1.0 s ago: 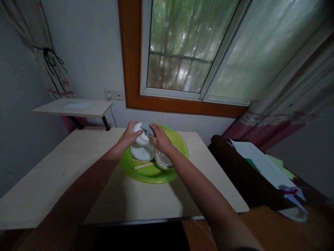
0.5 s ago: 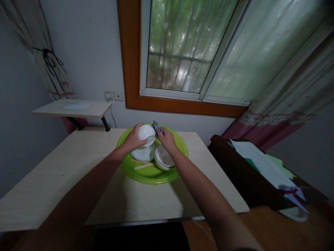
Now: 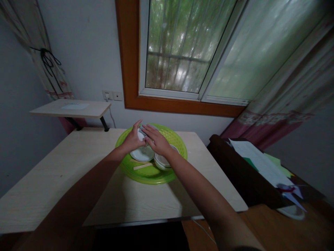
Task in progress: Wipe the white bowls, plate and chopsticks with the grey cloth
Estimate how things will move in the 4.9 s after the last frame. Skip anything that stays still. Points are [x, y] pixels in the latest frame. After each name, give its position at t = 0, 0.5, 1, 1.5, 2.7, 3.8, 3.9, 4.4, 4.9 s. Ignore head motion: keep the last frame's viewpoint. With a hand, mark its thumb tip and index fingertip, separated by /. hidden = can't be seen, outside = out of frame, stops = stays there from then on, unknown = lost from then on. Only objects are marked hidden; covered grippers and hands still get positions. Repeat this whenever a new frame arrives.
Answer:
grey cloth: [144, 130] [151, 130] [143, 130] [153, 142] [156, 132] [142, 135] [145, 132] [152, 131] [147, 130]
left hand: [146, 141]/[141, 121] [146, 140]/[140, 120] [147, 142]/[141, 121] [145, 140]/[139, 119] [141, 133]/[130, 116] [144, 140]/[144, 133] [145, 140]/[145, 132] [145, 139]/[144, 130] [145, 138]/[142, 131]
right hand: [146, 139]/[141, 130] [152, 131]/[149, 126] [144, 139]/[140, 131] [153, 130]/[149, 127] [149, 134]/[151, 125] [146, 141]/[140, 132] [148, 136]/[144, 128] [153, 132]/[152, 124] [147, 135]/[145, 125]

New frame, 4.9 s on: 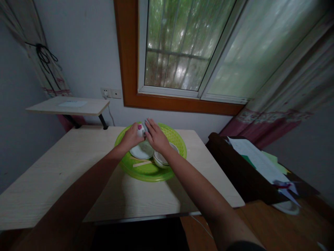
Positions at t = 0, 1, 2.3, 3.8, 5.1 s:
white bowl with flower pattern: [141, 131] [139, 131] [148, 127] [143, 129] [146, 124]
grey cloth: [146, 128] [142, 129] [159, 126] [150, 126] [158, 133]
left hand: [144, 136]/[141, 129] [141, 137]/[140, 130] [145, 134]/[140, 122] [145, 135]/[140, 126] [144, 132]/[137, 124]
right hand: [146, 133]/[144, 123] [142, 139]/[138, 128] [152, 130]/[157, 119] [153, 130]/[149, 123] [152, 129]/[153, 125]

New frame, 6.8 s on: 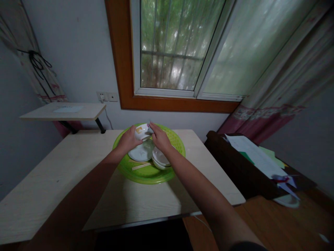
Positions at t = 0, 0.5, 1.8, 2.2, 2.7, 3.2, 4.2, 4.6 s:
grey cloth: [150, 130] [150, 129] [155, 129] [142, 128] [155, 129] [144, 126] [152, 126] [155, 126]
right hand: [154, 135]/[147, 124] [152, 135]/[147, 124] [156, 132]/[151, 128] [147, 139]/[139, 130] [157, 131]/[152, 126] [149, 138]/[140, 128] [154, 130]/[149, 124] [155, 127]/[151, 126]

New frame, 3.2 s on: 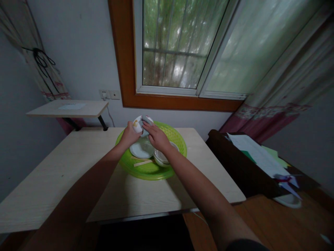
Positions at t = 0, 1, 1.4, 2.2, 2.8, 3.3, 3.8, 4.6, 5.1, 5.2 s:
white bowl with flower pattern: [140, 125] [146, 129] [147, 128] [147, 126] [147, 125] [146, 128] [139, 128] [144, 129] stops
grey cloth: [147, 123] [154, 124] [157, 124] [157, 129] [160, 129] [157, 127] [145, 126] [152, 126] [149, 126] [153, 125]
left hand: [142, 132]/[136, 126] [146, 139]/[141, 129] [147, 138]/[141, 128] [146, 135]/[139, 126] [145, 132]/[138, 123] [145, 134]/[141, 125] [143, 132]/[137, 126] [146, 136]/[141, 128] stops
right hand: [151, 135]/[142, 125] [156, 128]/[151, 122] [157, 125]/[153, 124] [159, 123]/[154, 124] [151, 129]/[155, 121] [149, 132]/[154, 119] [149, 133]/[142, 122] [155, 130]/[150, 122] [154, 130]/[148, 122] [156, 129]/[151, 122]

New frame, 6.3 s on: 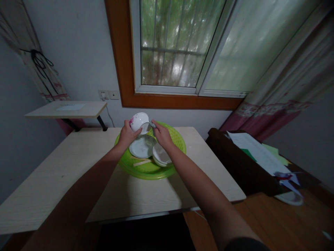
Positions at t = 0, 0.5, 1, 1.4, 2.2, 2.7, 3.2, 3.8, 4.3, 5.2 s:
white bowl with flower pattern: [140, 123] [144, 128] [142, 131] [144, 127] [145, 128] [140, 131] [143, 126] [142, 130] [143, 128] [141, 132]
grey cloth: [152, 125] [154, 125] [143, 127] [158, 124] [153, 124] [143, 128] [155, 124] [148, 126] [153, 124] [145, 127]
left hand: [141, 129]/[132, 123] [145, 134]/[138, 127] [145, 137]/[139, 129] [144, 133]/[137, 126] [145, 136]/[141, 125] [145, 137]/[141, 128] [144, 133]/[136, 125] [145, 135]/[139, 128] [144, 133]/[138, 126] [145, 137]/[141, 129]
right hand: [155, 129]/[149, 123] [156, 128]/[152, 122] [150, 133]/[142, 125] [153, 125]/[152, 125] [148, 133]/[151, 120] [146, 136]/[141, 126] [154, 126]/[152, 121] [150, 129]/[146, 122] [154, 125]/[149, 122] [147, 132]/[142, 125]

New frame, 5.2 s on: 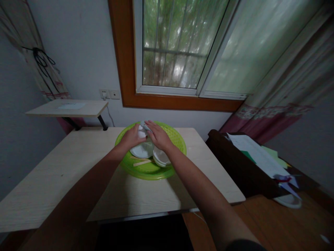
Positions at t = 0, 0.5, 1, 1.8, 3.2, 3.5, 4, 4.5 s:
white bowl with flower pattern: [142, 132] [144, 127] [145, 128] [142, 126] [143, 124] [145, 126] stops
grey cloth: [146, 127] [154, 123] [156, 125] [152, 127] [156, 130] [157, 129] [158, 126] hidden
left hand: [145, 137]/[141, 129] [144, 133]/[137, 125] [146, 134]/[139, 126] [143, 131]/[136, 124] [144, 131]/[136, 124] [145, 132]/[138, 126] [145, 132]/[140, 122] [145, 132]/[139, 123]
right hand: [148, 132]/[143, 125] [155, 125]/[151, 123] [157, 124]/[153, 126] [153, 127]/[150, 123] [154, 126]/[152, 124] [152, 128]/[153, 123] [152, 128]/[153, 121] unknown

